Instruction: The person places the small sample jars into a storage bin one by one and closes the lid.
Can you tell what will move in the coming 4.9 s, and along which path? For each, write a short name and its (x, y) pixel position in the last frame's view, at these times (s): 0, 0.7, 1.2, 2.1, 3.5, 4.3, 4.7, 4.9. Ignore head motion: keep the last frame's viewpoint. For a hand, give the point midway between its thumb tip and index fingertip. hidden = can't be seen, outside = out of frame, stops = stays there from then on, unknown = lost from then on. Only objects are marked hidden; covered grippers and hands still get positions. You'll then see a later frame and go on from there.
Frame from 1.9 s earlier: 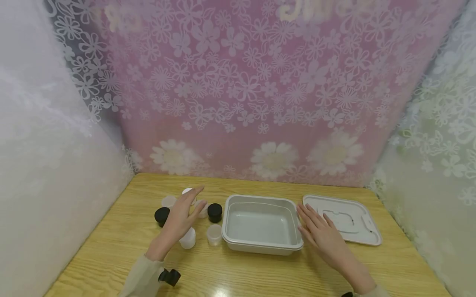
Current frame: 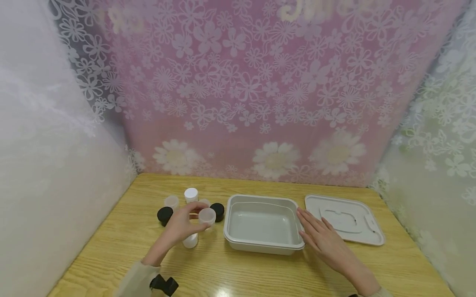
small translucent jar: (207, 217) (230, 203) (256, 205) (282, 233) (287, 239) stops
left hand: (215, 215) (238, 200) (263, 203) (291, 233) (278, 201) (222, 187) (205, 202) (202, 210)

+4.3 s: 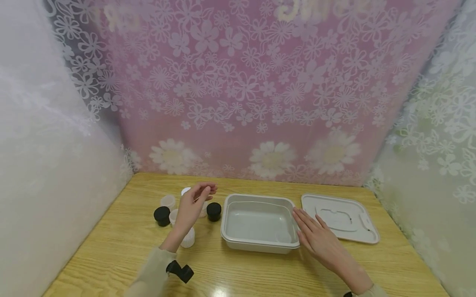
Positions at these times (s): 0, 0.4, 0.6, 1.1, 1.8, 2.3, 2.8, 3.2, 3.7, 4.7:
small white jar: (188, 239) (188, 239) (188, 239) (188, 239) (186, 237) (196, 222) (211, 208) (230, 205) (248, 209) (266, 232)
left hand: (219, 186) (202, 201) (199, 210) (192, 228) (193, 233) (203, 219) (217, 206) (235, 202) (254, 207) (272, 232)

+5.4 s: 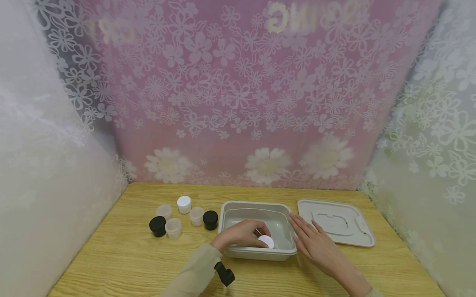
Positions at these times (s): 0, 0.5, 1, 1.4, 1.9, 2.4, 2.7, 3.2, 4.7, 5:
small black jar: (158, 226) (158, 226) (158, 226) (158, 226) (158, 226) (158, 226) (158, 226) (156, 226) (182, 208) (199, 205)
left hand: (274, 242) (271, 226) (257, 205) (234, 196) (197, 195) (169, 203) (161, 210) (164, 222) (189, 204) (205, 203)

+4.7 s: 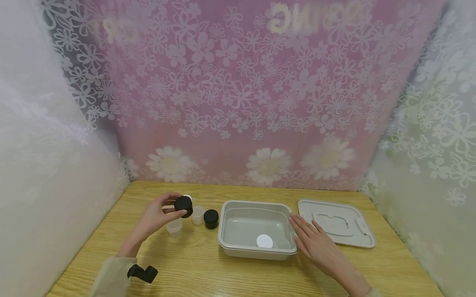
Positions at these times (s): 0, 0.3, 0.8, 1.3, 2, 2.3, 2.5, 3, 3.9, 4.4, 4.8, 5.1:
small black jar: (184, 206) (200, 204) (228, 209) (241, 223) (248, 240) stops
left hand: (190, 203) (206, 202) (235, 207) (248, 221) (253, 239) (254, 240) (256, 240) (257, 222) (207, 194) (186, 207) (182, 218) (182, 222)

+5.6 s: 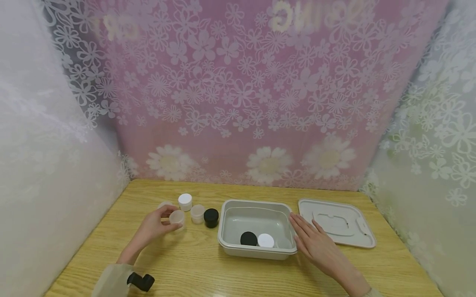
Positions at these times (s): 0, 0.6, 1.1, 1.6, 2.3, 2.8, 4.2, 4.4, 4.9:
small translucent jar: (177, 219) (196, 209) (219, 208) (230, 220) (232, 230) (233, 235) stops
left hand: (186, 216) (205, 207) (227, 208) (239, 220) (240, 231) (239, 236) (205, 187) (190, 187) (170, 196)

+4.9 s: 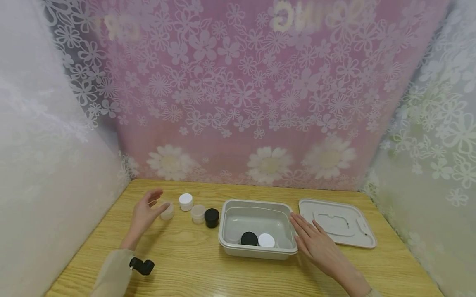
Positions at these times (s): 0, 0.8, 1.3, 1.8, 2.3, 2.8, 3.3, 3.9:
small translucent jar: (167, 211) (167, 206) (180, 198) (209, 196) (241, 206) (269, 214) (280, 220) (280, 224)
left hand: (171, 196) (175, 203) (188, 196) (216, 194) (249, 204) (276, 213) (286, 220) (286, 224)

